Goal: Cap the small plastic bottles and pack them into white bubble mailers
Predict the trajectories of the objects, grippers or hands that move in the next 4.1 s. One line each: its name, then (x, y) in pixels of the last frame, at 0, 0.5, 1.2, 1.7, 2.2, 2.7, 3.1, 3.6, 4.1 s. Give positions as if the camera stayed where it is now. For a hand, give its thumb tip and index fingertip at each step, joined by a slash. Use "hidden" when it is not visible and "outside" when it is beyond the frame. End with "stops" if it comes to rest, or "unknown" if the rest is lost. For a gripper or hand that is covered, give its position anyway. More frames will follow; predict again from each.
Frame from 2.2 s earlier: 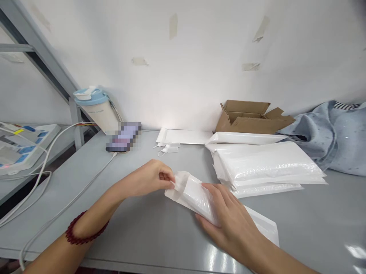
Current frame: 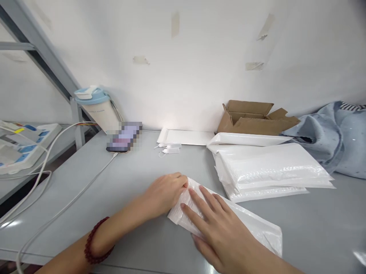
white bubble mailer: (225, 216) (217, 210) (265, 154) (268, 151) stops
white bubble mailer: (186, 138) (186, 138) (186, 138) (186, 138) (168, 136) (140, 133) (166, 174) (191, 206) (195, 209)
left hand: (182, 186)/(184, 194) (178, 193)/(192, 194) (225, 161)/(220, 176) (198, 145)/(195, 146) unknown
right hand: (197, 234)/(182, 206) (219, 220)/(194, 195) (202, 222)/(199, 239) (207, 231)/(203, 241) (209, 204)/(209, 218) (214, 194)/(216, 202) (230, 179)/(224, 196) (194, 261)/(187, 203) (196, 242)/(192, 199)

